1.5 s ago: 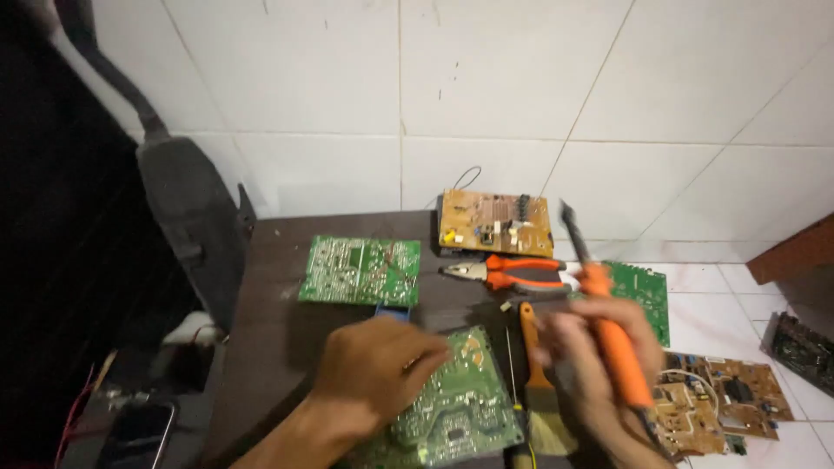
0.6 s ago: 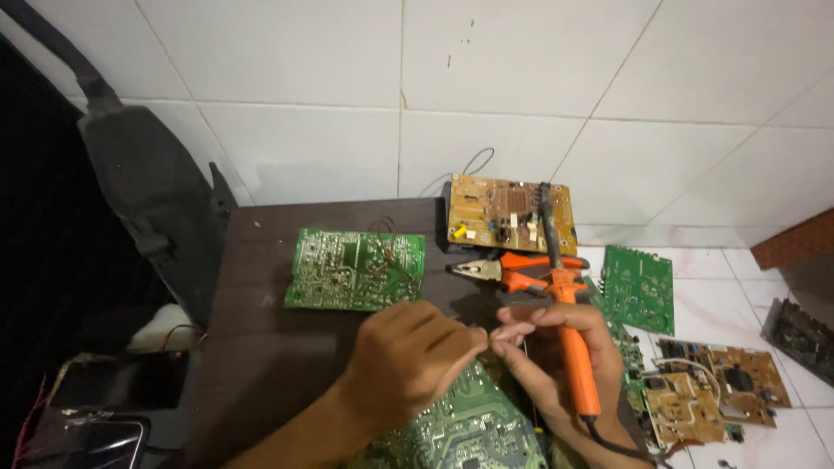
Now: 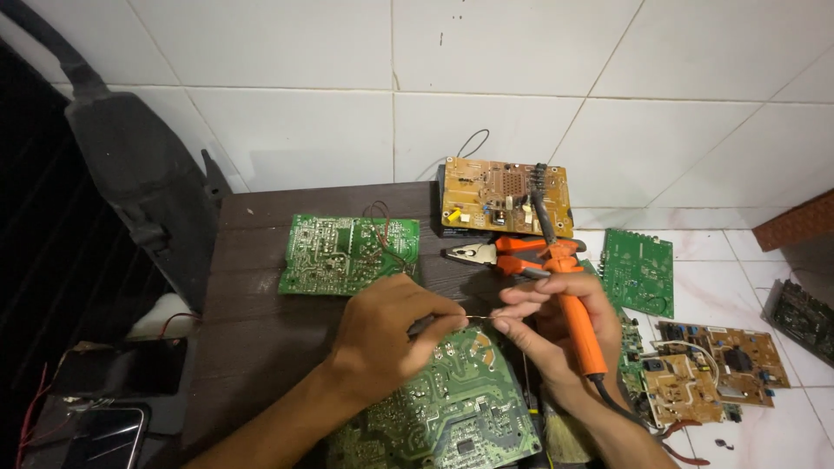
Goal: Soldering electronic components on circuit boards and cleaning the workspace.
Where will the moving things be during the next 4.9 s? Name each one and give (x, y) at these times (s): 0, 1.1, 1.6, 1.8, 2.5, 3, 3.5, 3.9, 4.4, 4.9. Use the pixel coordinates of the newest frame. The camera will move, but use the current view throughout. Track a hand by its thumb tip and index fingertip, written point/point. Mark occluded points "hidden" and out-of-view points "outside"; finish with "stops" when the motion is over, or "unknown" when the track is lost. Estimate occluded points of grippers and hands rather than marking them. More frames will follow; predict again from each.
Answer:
orange soldering iron: (567, 280) (586, 292) (588, 305) (585, 307) (585, 308) (584, 307) (582, 309) (582, 310) (584, 309) (571, 301)
thin solder wire: (478, 317) (467, 319) (467, 318) (468, 319) (470, 320) (469, 321) (467, 322) (466, 324) (467, 325) (462, 353)
left hand: (461, 320)/(460, 313) (450, 322)/(449, 316) (449, 322)/(448, 319) (449, 322)/(447, 318) (451, 322)/(449, 319) (452, 326)/(449, 318) (451, 326)/(448, 319) (452, 329)/(448, 322) (452, 331)/(450, 325) (445, 353)/(441, 357)
right hand: (502, 326)/(542, 289) (663, 279)/(590, 297) (634, 259)/(607, 301) (631, 261)/(602, 305) (629, 260)/(598, 304) (628, 260)/(600, 304) (624, 260)/(595, 304) (623, 262)/(597, 304) (627, 260)/(593, 304) (616, 261)/(579, 298)

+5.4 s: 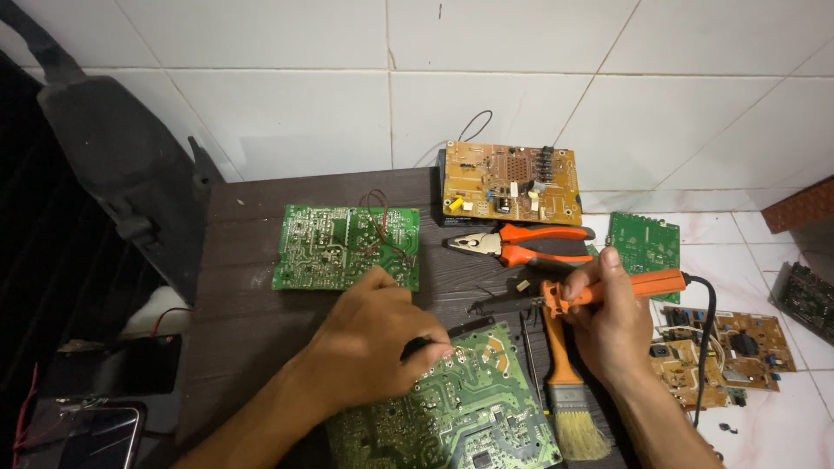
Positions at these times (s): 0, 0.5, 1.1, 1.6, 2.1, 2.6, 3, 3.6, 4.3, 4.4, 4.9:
orange soldering iron: (571, 296) (570, 296) (569, 296) (584, 300) (594, 300) stops
thin solder wire: (463, 350) (456, 310) (455, 301) (455, 301) (471, 329) stops
left hand: (445, 350)/(443, 354) (440, 320)/(439, 316) (438, 310)/(433, 310) (438, 311)/(434, 309) (456, 334)/(450, 327) (461, 333)/(451, 336) stops
right hand: (612, 256)/(574, 293) (607, 255)/(573, 291) (609, 254)/(571, 292) (635, 245)/(595, 301) (641, 241)/(605, 298) stops

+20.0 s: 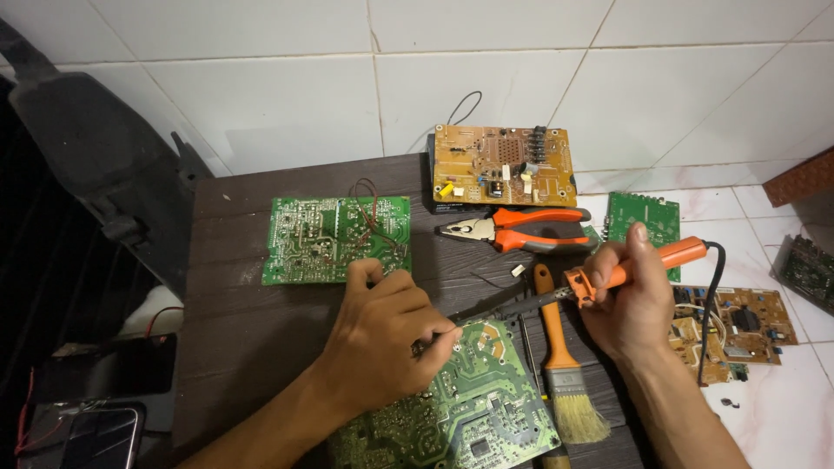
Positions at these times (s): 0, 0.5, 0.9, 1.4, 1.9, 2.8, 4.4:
orange soldering iron: (589, 284) (592, 283) (591, 284) (591, 284) (592, 284) (590, 282) (644, 298)
right hand: (640, 225)/(603, 286) (644, 223)/(605, 284) (640, 224)/(604, 285) (638, 225)/(604, 285) (643, 224)/(604, 283) (638, 224)/(603, 281) (706, 258)/(676, 309)

